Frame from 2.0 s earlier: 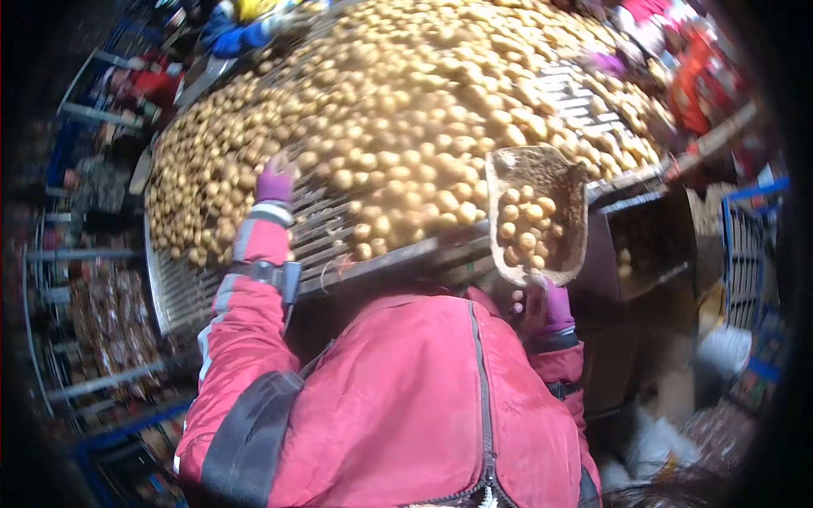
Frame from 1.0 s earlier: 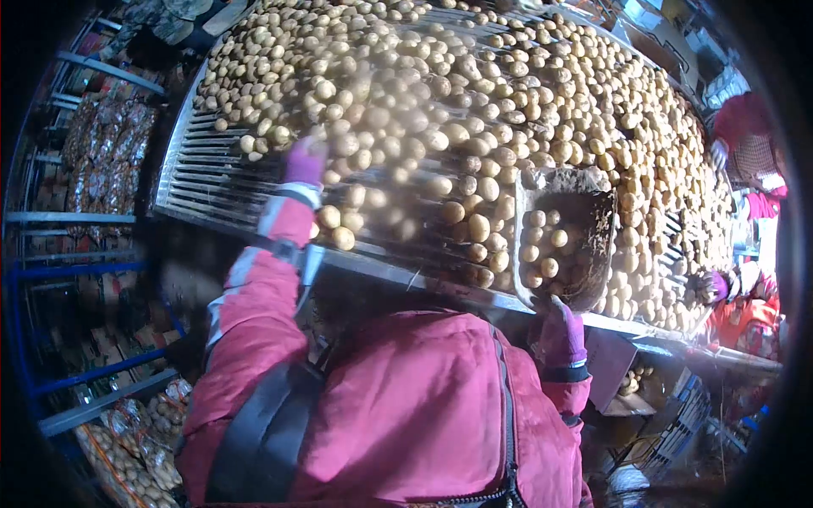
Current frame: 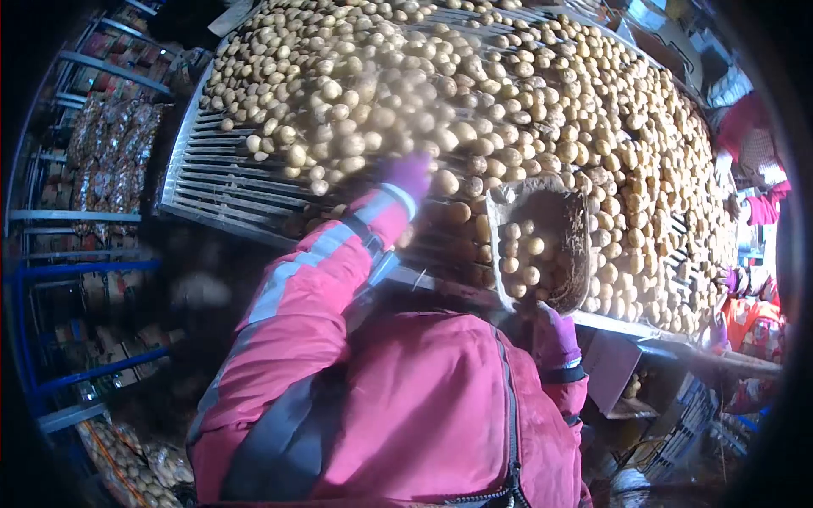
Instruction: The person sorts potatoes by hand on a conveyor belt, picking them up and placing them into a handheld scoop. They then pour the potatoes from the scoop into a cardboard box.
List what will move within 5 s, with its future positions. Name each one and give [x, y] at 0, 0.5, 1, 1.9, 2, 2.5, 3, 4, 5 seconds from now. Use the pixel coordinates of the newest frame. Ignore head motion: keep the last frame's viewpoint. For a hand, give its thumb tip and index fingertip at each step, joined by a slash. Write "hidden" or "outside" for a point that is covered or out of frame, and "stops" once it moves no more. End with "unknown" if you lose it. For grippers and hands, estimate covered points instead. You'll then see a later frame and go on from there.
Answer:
plastic hand scoop: [540, 244] [524, 252] [523, 247] [532, 237] [535, 230] [568, 210] [554, 213] [565, 222] [584, 258]
left hand: [427, 174]/[425, 159] [426, 168]/[429, 163] [461, 164]/[462, 160] [377, 101]/[353, 79] [394, 108]/[377, 82] [448, 184]/[454, 156] [409, 160]/[407, 137] [334, 137]/[333, 136] [413, 197]/[401, 186]
right hand: [532, 315]/[530, 302] [533, 313]/[523, 302] [527, 317]/[520, 307] [533, 301]/[528, 307] [535, 295]/[531, 297] [552, 276]/[547, 278] [536, 283]/[535, 287] [555, 285]/[542, 300] [585, 326]/[580, 329]

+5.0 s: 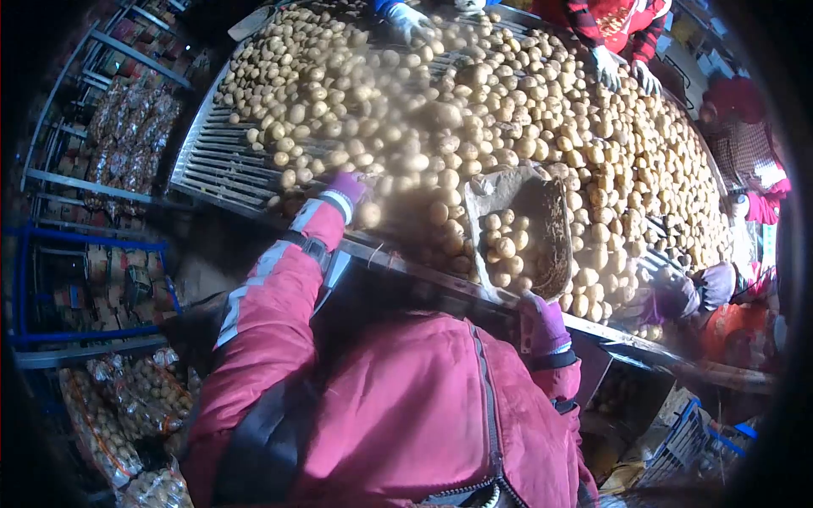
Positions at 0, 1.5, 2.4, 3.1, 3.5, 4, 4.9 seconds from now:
plastic hand scoop: [518, 234] [541, 238] [541, 220] [552, 240] [551, 290] [565, 368] [550, 410]
large oblong potato: [442, 116] [442, 116] [442, 116] [475, 125] [548, 185] [625, 326] hidden
left hand: [373, 183]/[365, 174] [364, 211]/[364, 210] [447, 185]/[441, 140] [484, 105]/[489, 117] [565, 160]/[574, 195] [646, 320]/[631, 328] [607, 456]/[613, 458]
right hand: [520, 302]/[517, 308] [543, 297]/[536, 310] [537, 278]/[534, 285] [534, 296]/[527, 297] [534, 343]/[521, 343] [532, 403]/[519, 401] [521, 430]/[511, 421]

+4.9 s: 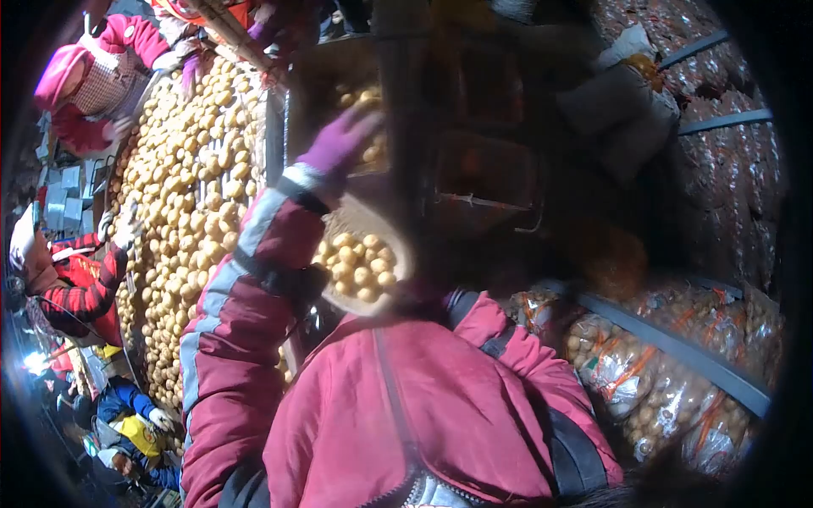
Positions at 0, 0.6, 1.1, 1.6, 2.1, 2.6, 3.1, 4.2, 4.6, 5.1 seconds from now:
plastic hand scoop: [358, 254] [351, 206] [349, 235] [468, 179] [443, 4] outside [437, 115] [224, 217] [236, 210] [236, 209]
left hand: [369, 130]/[374, 107] [261, 269]/[255, 255] [295, 289]/[270, 264] [286, 234]/[262, 206] [270, 203]/[256, 184] [267, 202]/[255, 182] [262, 201]/[252, 186] [282, 201]/[260, 187] [274, 210]/[254, 190] [264, 224]/[248, 201]
right hand: [394, 282]/[395, 290] [390, 243]/[391, 259] [382, 278]/[383, 287] [482, 223]/[472, 237] [450, 23]/[449, 37] [413, 9]/[420, 17] [484, 166]/[473, 168] [475, 146]/[478, 147] [449, 154]/[452, 152] [429, 158]/[432, 154]

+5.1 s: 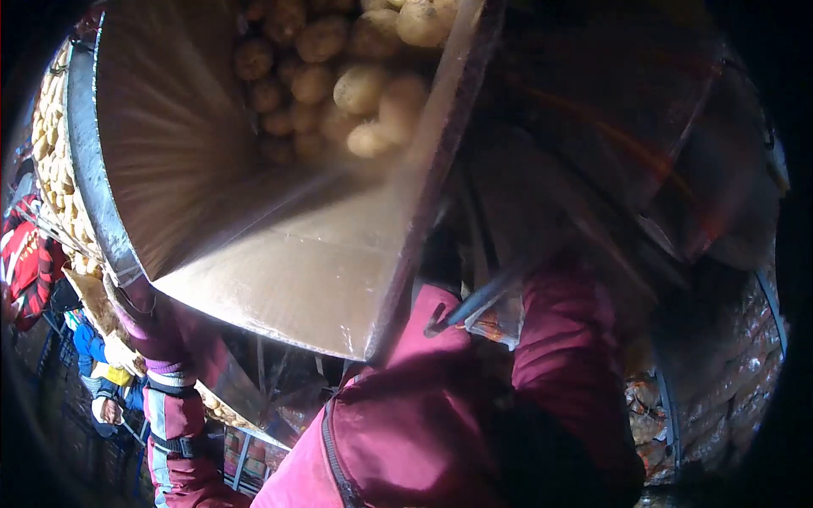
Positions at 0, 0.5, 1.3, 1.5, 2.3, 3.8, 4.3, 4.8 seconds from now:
plastic hand scoop: [102, 314] [93, 337] [97, 360] [100, 349] [99, 314] [98, 330] [97, 323] [90, 353]
left hand: [151, 295]/[113, 278] [155, 286]/[132, 271] [156, 297]/[140, 281] [156, 289]/[120, 272] [144, 300]/[112, 281] [158, 282]/[119, 261] [157, 270]/[142, 246] [158, 355]/[135, 323]
right hand: [502, 121]/[510, 111] [542, 188]/[540, 169] [579, 301]/[580, 267] [554, 240]/[556, 210] [500, 153]/[502, 135] [540, 228]/[537, 192] [568, 376]/[579, 324] [517, 490]/[533, 457]

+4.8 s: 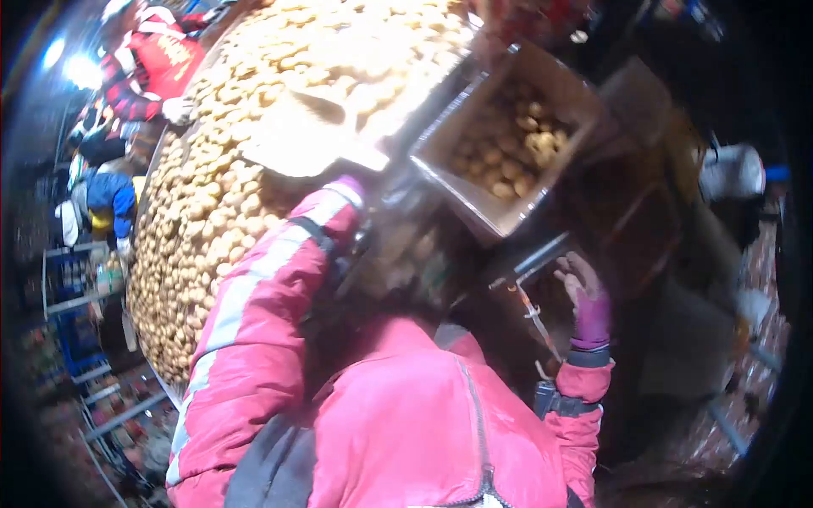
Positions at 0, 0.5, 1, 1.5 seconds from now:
plastic hand scoop: [302, 133] [314, 141] [244, 191] [254, 205]
left hand: [384, 178]/[376, 157] [389, 190]/[385, 174] [261, 277]/[258, 239] [230, 218]/[216, 200]
right hand: [569, 283]/[572, 257] [346, 187]/[354, 152] [255, 241]/[262, 246] [258, 255]/[262, 263]

